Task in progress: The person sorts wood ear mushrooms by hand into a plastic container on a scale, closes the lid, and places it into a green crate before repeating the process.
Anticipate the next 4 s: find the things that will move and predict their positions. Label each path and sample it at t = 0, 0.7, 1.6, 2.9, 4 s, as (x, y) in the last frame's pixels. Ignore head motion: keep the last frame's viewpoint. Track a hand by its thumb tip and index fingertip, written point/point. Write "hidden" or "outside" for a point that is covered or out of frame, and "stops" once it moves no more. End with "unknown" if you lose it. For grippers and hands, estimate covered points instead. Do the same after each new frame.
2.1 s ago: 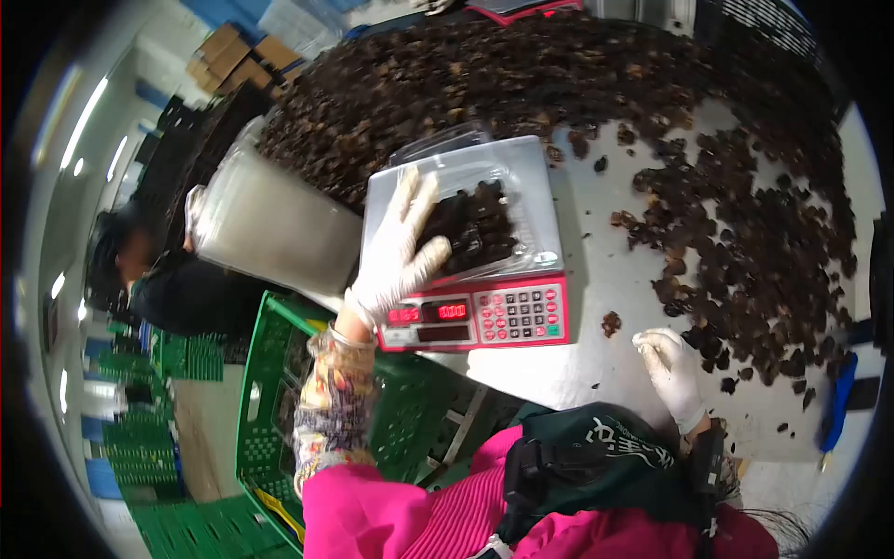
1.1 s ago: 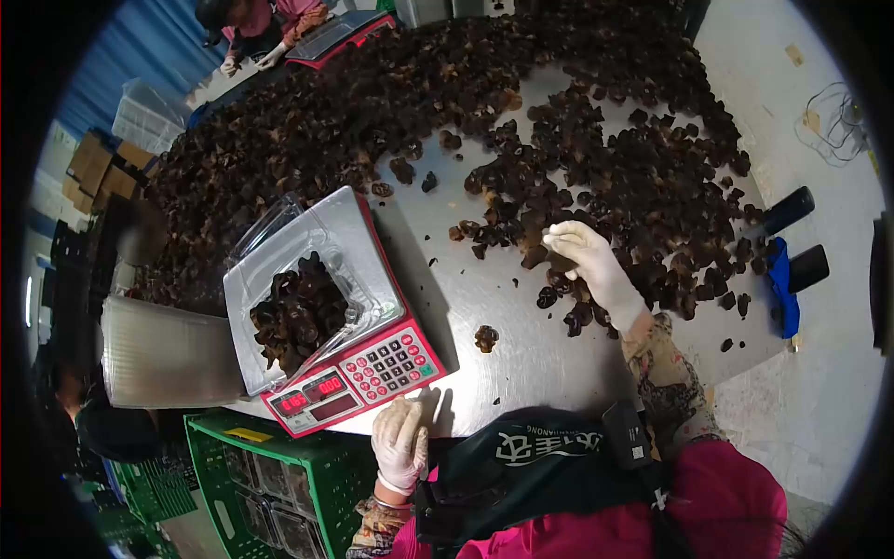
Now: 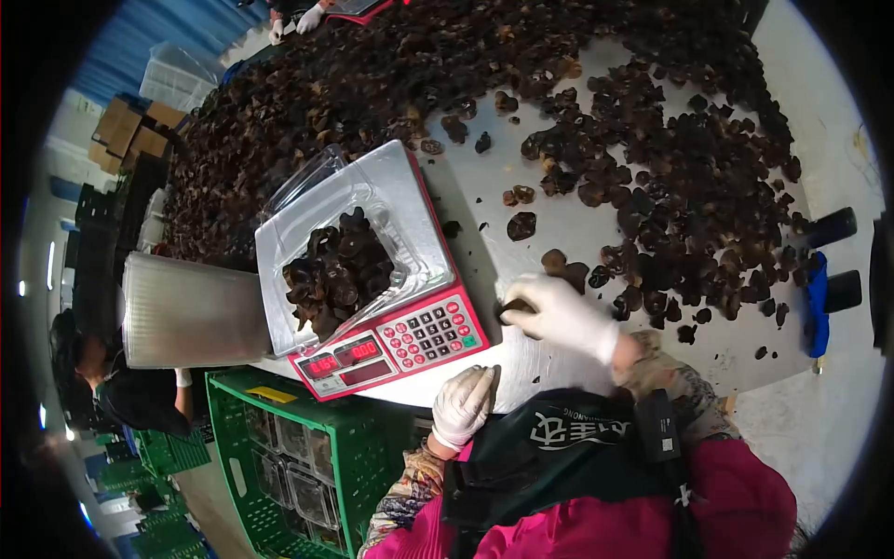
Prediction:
left hand: (487, 389)/(493, 370) (486, 385)/(495, 368) (487, 390)/(493, 369) (487, 396)/(490, 375) (221, 246)/(253, 224)
right hand: (510, 315)/(508, 305) (578, 235)/(564, 231) (514, 227)/(524, 214) (316, 246)/(317, 207) (432, 254)/(422, 270)

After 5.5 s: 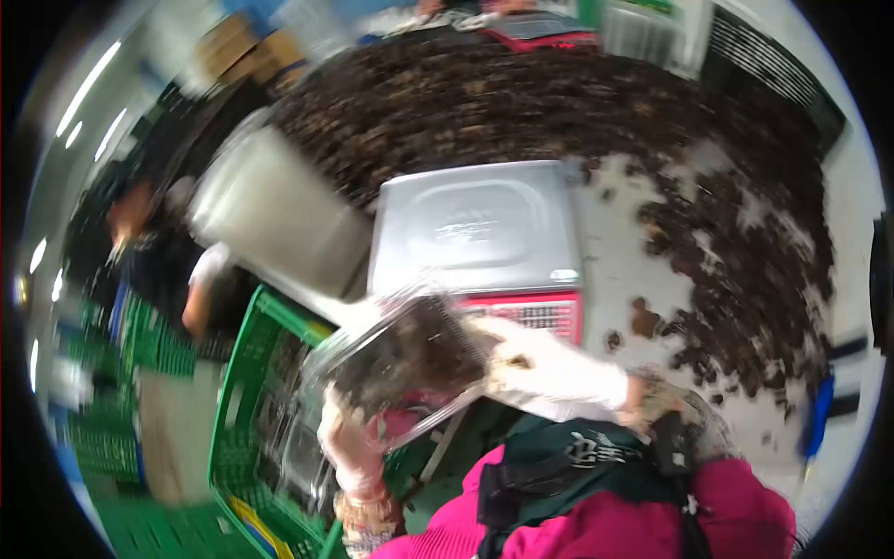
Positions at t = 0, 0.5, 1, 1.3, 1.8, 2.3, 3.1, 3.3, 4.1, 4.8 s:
clear plastic clamshell container: (401, 363) (403, 379) (334, 414) (315, 451) (313, 459) (310, 466) (362, 470) hidden hidden hidden
clear plastic clamshell container: hidden hidden hidden hidden hidden hidden hidden hidden (445, 178) (485, 229)
small crinkled brown mushroom: (613, 340) (613, 340) (613, 340) (613, 340) (613, 340) (613, 340) (606, 349) (652, 390) (566, 317) (461, 236)
large tan mushroom: (644, 320) (644, 320) (641, 319) (640, 318) (663, 320) (663, 324) hidden hidden (667, 324) (513, 252)
left hand: (360, 409)/(342, 383) (359, 423)/(331, 387) (332, 441)/(298, 414) (318, 475)/(285, 457) (315, 470)/(289, 461) (314, 470)/(292, 464) (202, 205)/(171, 182) (200, 196)/(202, 193) (439, 245)/(436, 238) (463, 301)/(479, 270)
right hand: (495, 371)/(474, 321) (493, 399)/(497, 396) (617, 317)/(619, 312) (641, 299)/(646, 301) (700, 283)/(686, 297) (656, 328)/(663, 301) (611, 359)/(613, 333) (655, 403)/(658, 397) (681, 330)/(691, 306) (746, 268)/(766, 253)

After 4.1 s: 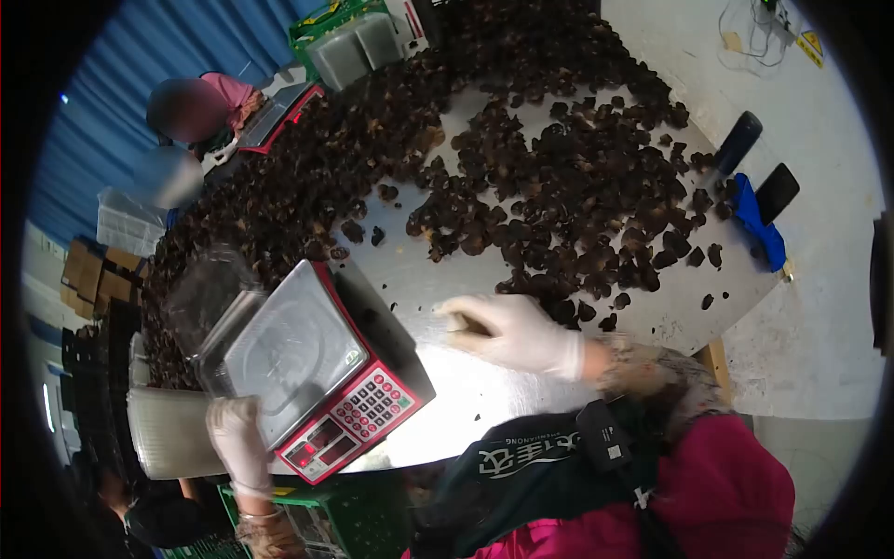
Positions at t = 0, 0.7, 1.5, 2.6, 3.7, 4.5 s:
clear plastic clamshell container: (240, 342) (294, 353) stops
small crinkled brown mushroom: (387, 377) (278, 372) stops
large tan mushroom: (468, 324) (309, 363) stops
left hand: (247, 409)/(243, 405) (298, 427)/(281, 406) (474, 396)/(464, 370) (467, 394)/(460, 371) (465, 396)/(463, 375) (459, 348)/(450, 338)
right hand: (451, 341)/(443, 314) (540, 188)/(555, 153) (512, 148)/(525, 135) (469, 118)/(487, 106) (469, 298)/(454, 265) (479, 299)/(477, 290)

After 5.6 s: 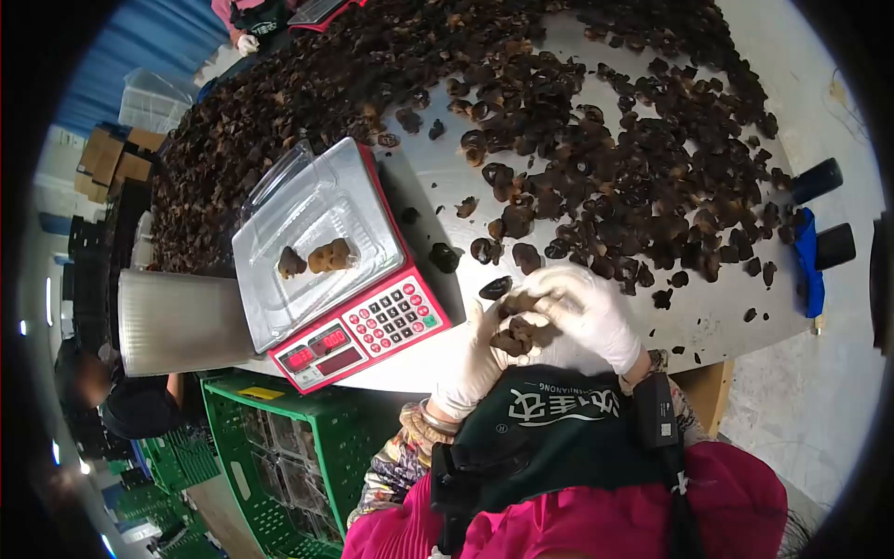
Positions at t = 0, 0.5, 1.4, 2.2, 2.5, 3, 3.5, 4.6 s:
handful of wood ear mushrooms: (520, 333) (493, 353) hidden (487, 339) (487, 338) (494, 334) (492, 327) (308, 279)
dark folded mushroom: hidden hidden (530, 273) (536, 278) (550, 265) (477, 307) (483, 306) hidden
round black mushroom: (444, 257) (444, 257) (444, 257) (444, 257) (444, 257) (444, 257) (444, 257) (460, 243)
left hand: (479, 301)/(528, 300) (482, 332)/(503, 318) (491, 269)/(479, 241) (477, 330)/(492, 305) (477, 329)/(487, 303) (456, 304)/(490, 294) (462, 301)/(482, 279) (277, 286)/(266, 249)
right hand: (540, 307)/(537, 293) (504, 298)/(503, 285) (519, 241)/(503, 208) (531, 276)/(534, 253) (552, 247)/(533, 247) (501, 303)/(500, 292) (506, 308)/(478, 277) (472, 244)/(463, 240)

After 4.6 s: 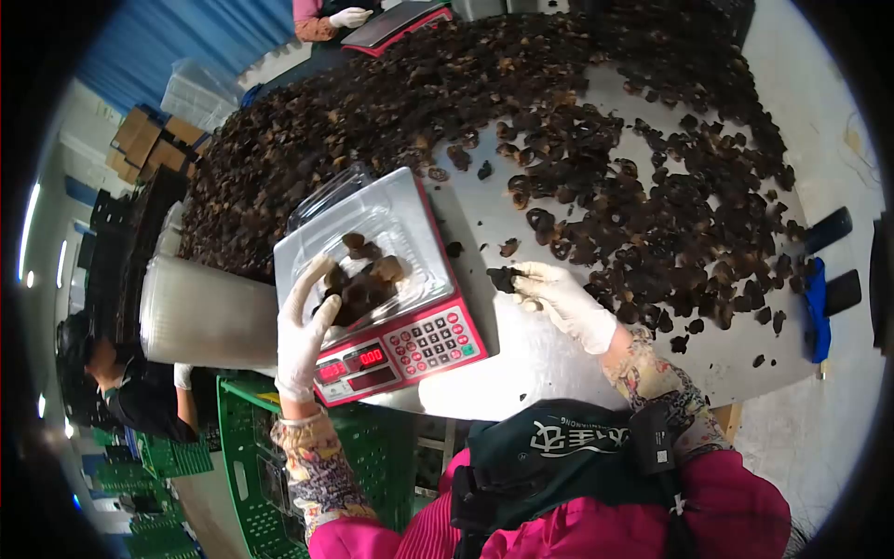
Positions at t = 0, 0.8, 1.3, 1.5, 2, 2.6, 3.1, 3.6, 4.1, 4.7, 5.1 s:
round black mushroom: (503, 279) (520, 364) (527, 358) (530, 363) (527, 357) (527, 363) hidden hidden hidden hidden hidden
large dark brown mushroom: hidden hidden hidden hidden hidden hidden hidden hidden (582, 307) (530, 372) (522, 362)
left hand: (333, 298)/(324, 261) (507, 330)/(537, 328) (506, 318)/(546, 315) (525, 322)/(560, 327) (530, 342)/(545, 310) (530, 345)/(548, 328) (539, 362)/(551, 355) (535, 356)/(548, 350) (518, 350)/(531, 341) (511, 354)/(538, 353) (493, 340)/(523, 333)
right hand: (515, 282)/(506, 278) (546, 230)/(543, 212) (555, 300)/(556, 299) (551, 235)/(556, 230) (549, 287)/(549, 283) (541, 227)/(533, 223) (614, 213)/(604, 210) (607, 254)/(600, 247) (584, 319)/(574, 304) (568, 291)/(567, 280) (567, 291)/(562, 284)

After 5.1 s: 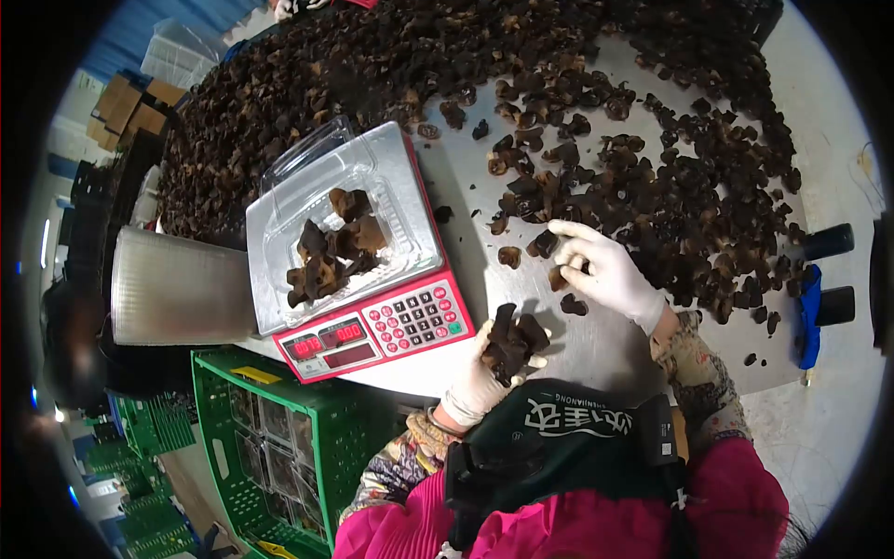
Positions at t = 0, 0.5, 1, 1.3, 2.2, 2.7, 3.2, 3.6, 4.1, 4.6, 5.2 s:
large dark brown mushroom: (513, 342) (513, 330) (438, 318) (282, 248) (314, 256) stops
small black mushroom: hidden hidden hidden hidden hidden hidden hidden (533, 216) (538, 309) (536, 308) (531, 329)
broad brown mushroom: hidden hidden hidden hidden hidden hidden hidden hidden (565, 228) (643, 324) (581, 293)
left hand: (484, 319)/(517, 312) (482, 325)/(520, 309) (432, 321)/(428, 282) (307, 259)/(281, 215) (520, 306)/(523, 283) (518, 321)/(510, 291) (520, 336)/(528, 318) (526, 335)/(538, 322) (519, 336)/(531, 322) (527, 336)/(530, 315) (532, 313)/(537, 297)
right hand: (568, 270)/(564, 262) (547, 328)/(542, 315) (538, 324)/(525, 299) (558, 223)/(561, 198) (545, 290)/(542, 280) (546, 216)/(539, 208) (538, 213)/(542, 204) (537, 230)/(543, 197) (572, 233)/(567, 228) (635, 339)/(632, 336) (603, 299)/(589, 307)

